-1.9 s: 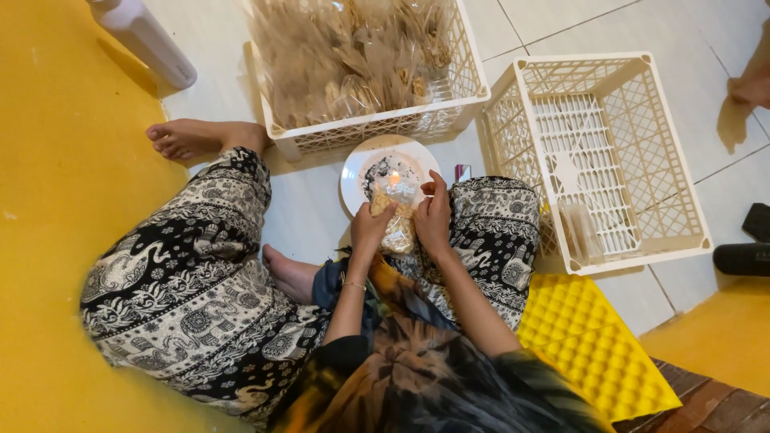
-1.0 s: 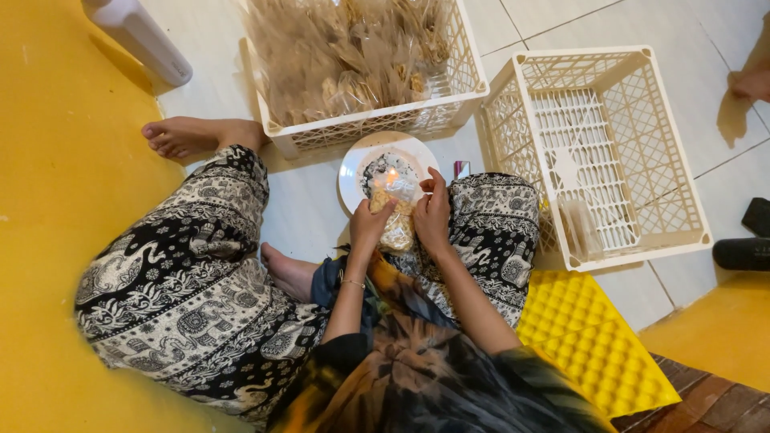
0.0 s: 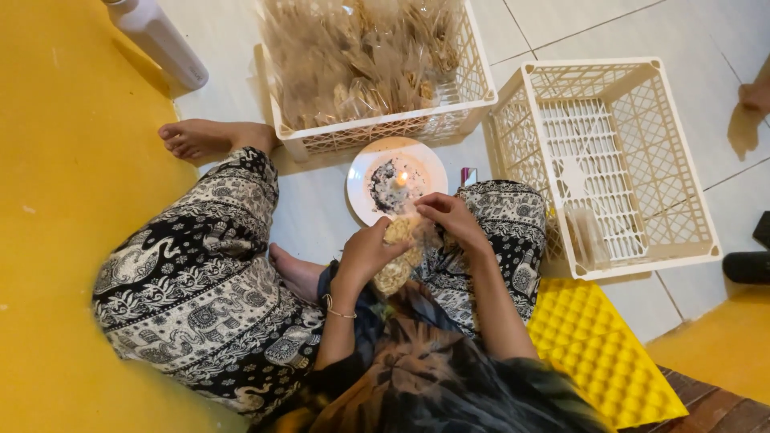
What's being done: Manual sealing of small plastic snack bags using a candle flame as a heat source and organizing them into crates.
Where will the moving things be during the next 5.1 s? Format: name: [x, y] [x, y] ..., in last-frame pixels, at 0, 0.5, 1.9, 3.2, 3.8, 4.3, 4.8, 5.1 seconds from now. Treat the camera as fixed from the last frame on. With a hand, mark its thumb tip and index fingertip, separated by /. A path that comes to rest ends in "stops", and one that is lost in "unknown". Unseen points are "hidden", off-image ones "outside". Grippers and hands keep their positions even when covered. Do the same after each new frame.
small clear plastic bag of snacks: [401, 251] [397, 250] [394, 234] [402, 219] stops
left hand: [414, 247]/[393, 234] [412, 245]/[392, 230] [406, 224]/[386, 222] [406, 206]/[391, 214] stops
right hand: [416, 209]/[414, 205] [413, 209]/[412, 207] [414, 196]/[415, 185] [440, 195]/[433, 182] stops

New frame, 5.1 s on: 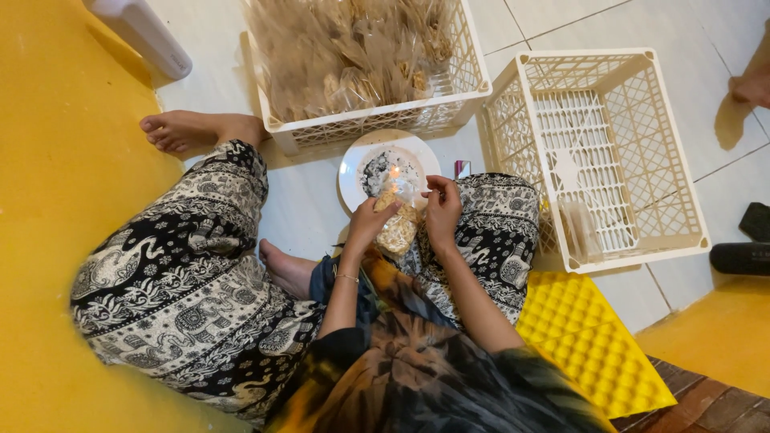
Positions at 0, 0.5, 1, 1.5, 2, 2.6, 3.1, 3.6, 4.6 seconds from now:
small clear plastic bag of snacks: [398, 218] [399, 221] [399, 220] [395, 223] [397, 220] [393, 232] [403, 241] [403, 240] [391, 220]
left hand: [402, 205]/[389, 209] [402, 205]/[388, 211] [404, 208]/[391, 212] [398, 209]/[387, 216] [401, 206]/[390, 211] [400, 218]/[385, 207] [418, 235]/[400, 211] [416, 233]/[400, 210] [398, 208]/[383, 208]
right hand: [435, 191]/[428, 178] [443, 193]/[434, 179] [444, 193]/[436, 180] [446, 192]/[439, 182] [447, 192]/[439, 182] [437, 183]/[431, 177] [419, 202]/[419, 200] [418, 194]/[418, 191] [424, 187]/[424, 172]

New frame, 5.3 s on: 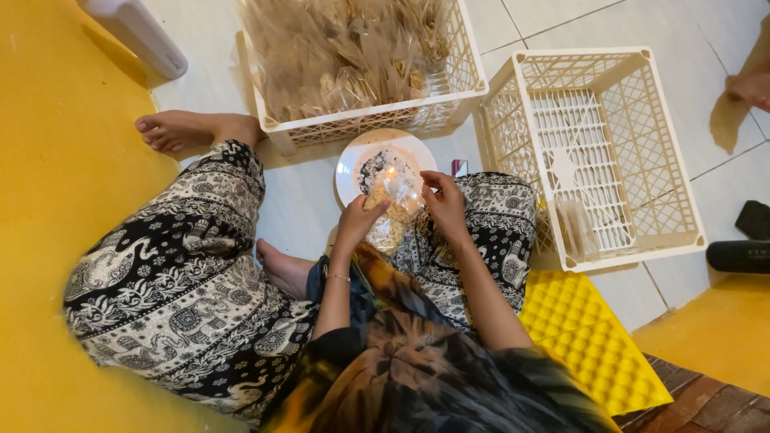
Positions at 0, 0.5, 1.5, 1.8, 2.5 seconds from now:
small clear plastic bag of snacks: [390, 214] [388, 213] [393, 238] [391, 241] [388, 233]
left hand: [391, 203]/[378, 206] [387, 203]/[375, 207] [408, 235]/[394, 217] [405, 234]/[393, 219] [403, 223]/[382, 198]
right hand: [423, 187]/[420, 173] [426, 184]/[422, 176] [412, 195]/[415, 172] [412, 196]/[416, 176] [410, 195]/[405, 196]

